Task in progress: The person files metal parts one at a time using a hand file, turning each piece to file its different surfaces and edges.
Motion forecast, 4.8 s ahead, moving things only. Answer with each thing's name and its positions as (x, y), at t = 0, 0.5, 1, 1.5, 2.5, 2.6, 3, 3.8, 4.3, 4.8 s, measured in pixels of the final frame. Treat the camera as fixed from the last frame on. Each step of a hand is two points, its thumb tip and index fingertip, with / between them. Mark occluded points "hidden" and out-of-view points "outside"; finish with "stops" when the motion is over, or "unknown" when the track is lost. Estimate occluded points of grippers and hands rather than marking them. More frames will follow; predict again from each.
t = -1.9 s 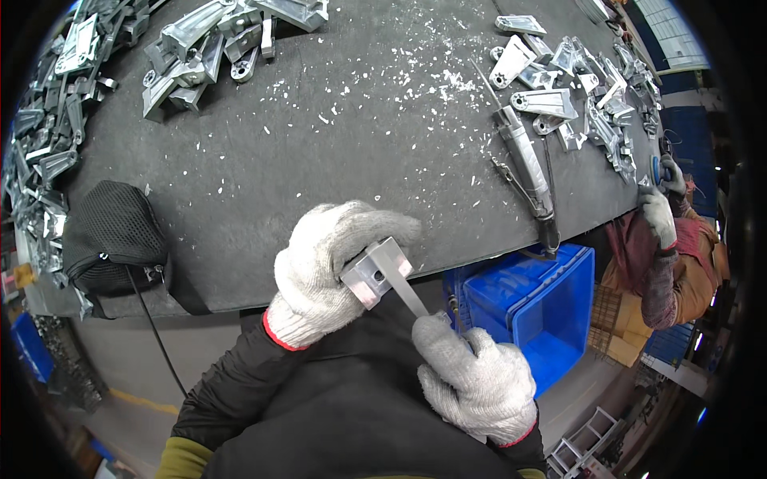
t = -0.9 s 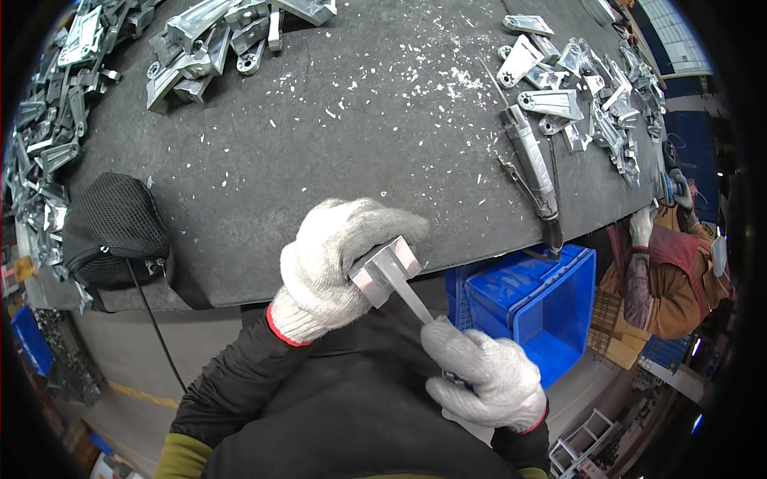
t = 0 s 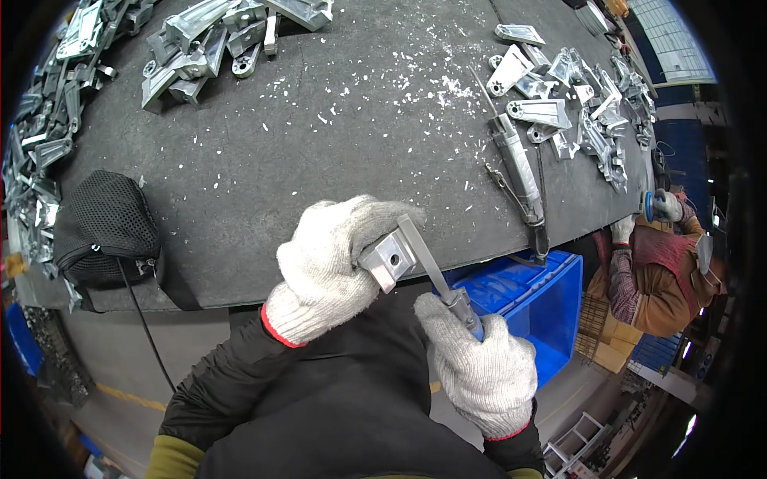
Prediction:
flat file with blue handle: (442, 287) (448, 253) (436, 177) (438, 176) (400, 281) (389, 283) (402, 288) (389, 292) (422, 271) (443, 268)
silver metal bracket: (389, 259) (388, 240) (506, 62) (515, 79) stops
silver metal bracket: (302, 11) (302, 11) (302, 11) (315, 5) (359, 236) (363, 238) (368, 239) (367, 236) (380, 227) (388, 226)
left hand: (403, 256)/(412, 218) (386, 228)/(399, 190) (514, 54)/(514, 38) (318, 30)/(343, 2) (377, 250)/(393, 211) (388, 248)/(398, 213) (397, 259)/(396, 214) (384, 246)/(397, 217) (388, 239)/(396, 199) (384, 237)/(389, 189)
right hand: (449, 347)/(423, 311) (443, 325)/(434, 263) (410, 273)/(439, 186) (414, 265)/(437, 184) (410, 363)/(408, 291) (403, 364)/(399, 298) (411, 356)/(398, 302) (401, 395)/(393, 305) (434, 344)/(422, 291) (446, 340)/(429, 283)

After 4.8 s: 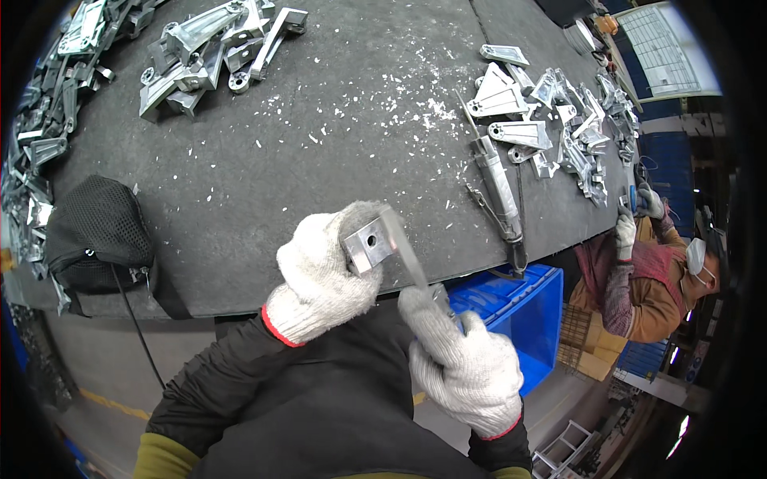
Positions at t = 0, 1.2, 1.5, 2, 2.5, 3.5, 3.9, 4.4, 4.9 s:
flat file with blue handle: (422, 283) (437, 264) (420, 288) (383, 309) (382, 311) (380, 311) (389, 308) (400, 300) (416, 284)
silver metal bracket: (370, 243) (363, 233) (337, 270) (352, 265) (348, 265) (353, 266) (356, 262) (364, 260) (370, 251)
left hand: (366, 253)/(371, 208) (365, 261)/(374, 197) (366, 261)/(350, 240) (365, 258)/(373, 226) (361, 264)/(368, 217) (365, 260)/(373, 225) (363, 260)/(363, 208) (367, 251)/(383, 221) (365, 245)/(388, 215)
right hand: (426, 351)/(408, 297) (427, 339)/(427, 277) (396, 371)/(411, 302) (397, 368)/(372, 322) (398, 389)/(381, 323) (394, 381)/(377, 323) (393, 378)/(386, 323) (403, 373)/(390, 322) (431, 347)/(406, 302)

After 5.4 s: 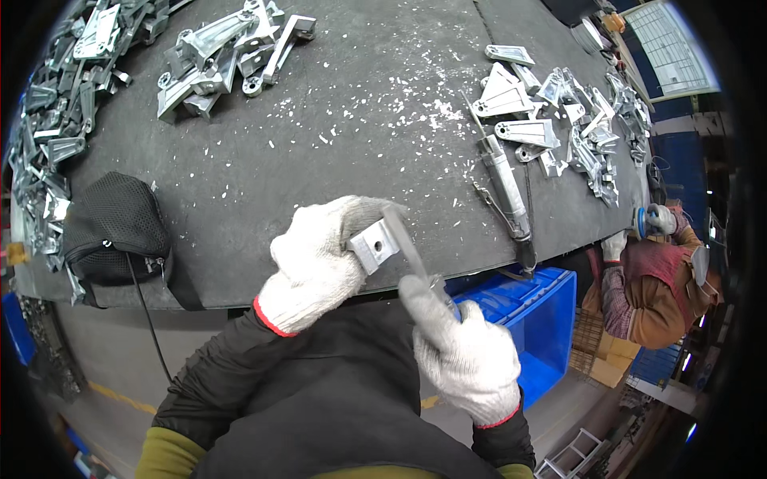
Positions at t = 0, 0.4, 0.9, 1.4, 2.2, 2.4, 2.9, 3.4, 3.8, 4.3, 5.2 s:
flat file with blue handle: (421, 273) (420, 194) (433, 186) (447, 182) (411, 331) (403, 315) (405, 324) (393, 331) (392, 321) stops
silver metal bracket: (375, 245) (396, 135) (492, 59) stops
silver metal bracket: (284, 47) (284, 47) (301, 84) (333, 151) (371, 286) (370, 287) (370, 284) stops
left hand: (377, 235)/(397, 213) (397, 156)/(402, 126) (350, 32)/(345, 1) (356, 153)/(320, 110) (384, 275)/(401, 248) (380, 281)/(399, 253) (391, 277)/(401, 251) (382, 276)/(397, 252) (387, 276)/(398, 247) (381, 278)/(392, 244) (385, 281)/(399, 244)
right hand: (425, 335)/(410, 281) (409, 283)/(428, 206) (408, 275)/(437, 200) (422, 269)/(448, 192) (418, 393)/(420, 335) (412, 391)/(412, 332) (402, 390)/(404, 339) (400, 396)/(400, 345) (399, 395)/(395, 339) (400, 394)/(393, 339) (410, 388)/(390, 340)

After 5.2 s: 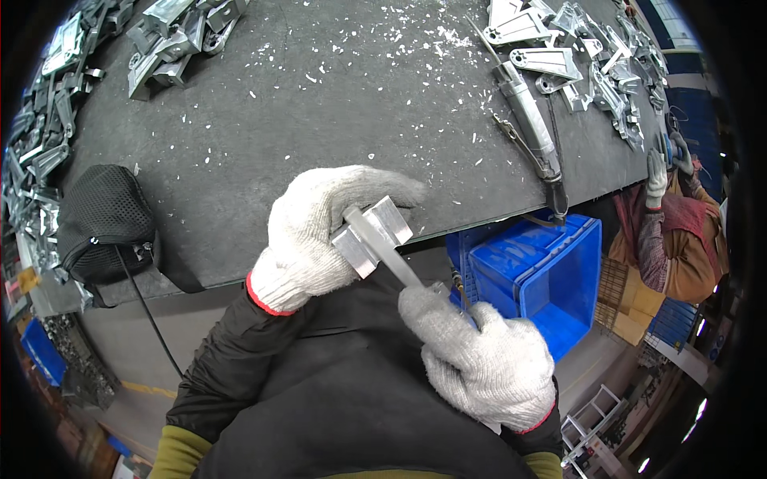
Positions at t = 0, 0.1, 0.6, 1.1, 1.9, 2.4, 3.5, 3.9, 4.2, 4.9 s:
flat file with blue handle: (411, 280) (408, 283) (380, 313) (443, 258) (454, 255) (455, 259) (431, 279) (428, 273) (448, 251) (464, 230)
silver metal bracket: (372, 237) (369, 238) (372, 237) (388, 229) (396, 224) (397, 223) (389, 228) (386, 226) (386, 224) (391, 214)
left hand: (397, 233)/(410, 187) (396, 235)/(410, 191) (401, 232)/(412, 192) (408, 208)/(416, 184) (405, 213)/(415, 183) (406, 205)/(416, 182) (403, 211)/(420, 184) (404, 210)/(418, 184) (406, 206)/(418, 183) (386, 217)/(402, 167)
right hand: (435, 357)/(409, 303) (434, 357)/(411, 297) (423, 402)/(399, 315) (462, 334)/(436, 285) (473, 337)/(447, 280) (475, 343)/(447, 284) (437, 367)/(425, 303) (440, 355)/(423, 299) (472, 323)/(443, 280) (472, 315)/(456, 253)

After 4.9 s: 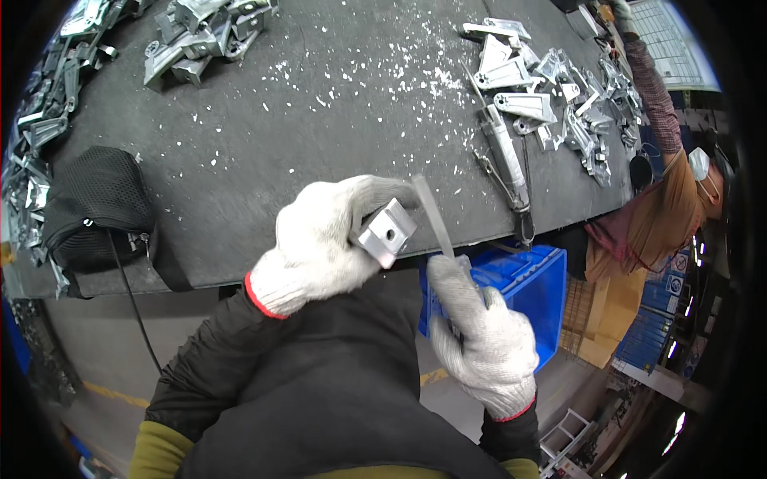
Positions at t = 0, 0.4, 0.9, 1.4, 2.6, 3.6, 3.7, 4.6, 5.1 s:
flat file with blue handle: (448, 251) (439, 262) (395, 271) (392, 274) (431, 255) (427, 261) (412, 268) (438, 229) (479, 168)
silver metal bracket: (387, 232) (355, 234) (357, 230) (361, 231) (375, 222) (377, 221) (370, 221) (367, 152) (546, 79)
left hand: (382, 234)/(400, 192) (376, 249)/(393, 190) (385, 241)/(381, 192) (386, 242)/(387, 193) (387, 236)/(390, 181) (397, 233)/(391, 180) (394, 237)/(390, 180) (407, 172)/(398, 121) (403, 17)/outside
right hand: (451, 327)/(441, 271) (407, 355)/(441, 271) (400, 352)/(397, 289) (400, 346)/(394, 285) (434, 324)/(420, 270) (431, 336)/(424, 279) (417, 344)/(412, 285) (426, 341)/(436, 239) (441, 249)/(482, 174)

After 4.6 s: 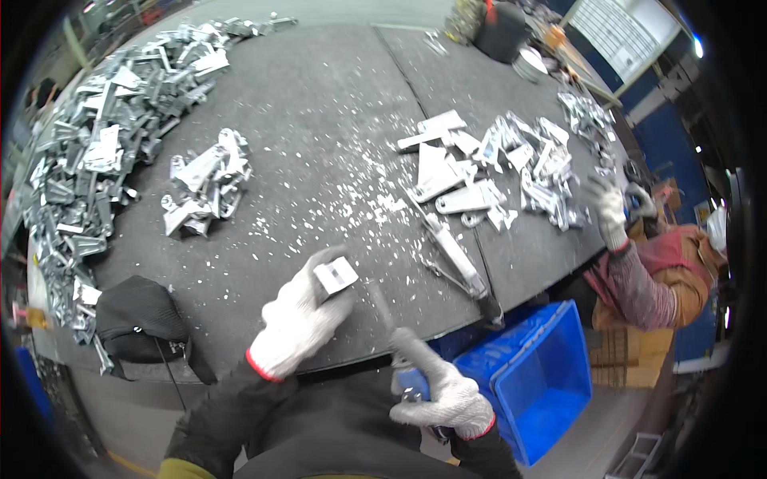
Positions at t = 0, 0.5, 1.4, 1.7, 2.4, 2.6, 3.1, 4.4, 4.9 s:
flat file with blue handle: (392, 329) (425, 270) (427, 272) (441, 315) (386, 373) (374, 384) (371, 381) (384, 399) (379, 404)
silver metal bracket: (336, 275) (481, 158) stops
silver metal bracket: (229, 201) (229, 201) (367, 334) (354, 346) (337, 352) stops
left hand: (355, 292)/(346, 251) (333, 161)/(329, 120) (379, 358)/(382, 325) (378, 356)/(383, 311) (366, 355)/(367, 338) (366, 358)/(365, 345) (365, 358)/(366, 343) (341, 364)/(326, 309) (354, 361)/(338, 310)
right hand: (391, 416)/(395, 336) (403, 343)/(428, 274) (406, 330)/(436, 264) (407, 382)/(457, 308) (396, 423)/(389, 373) (389, 432)/(377, 386) (393, 425)/(377, 389) (402, 436)/(390, 405) (395, 458)/(378, 405)

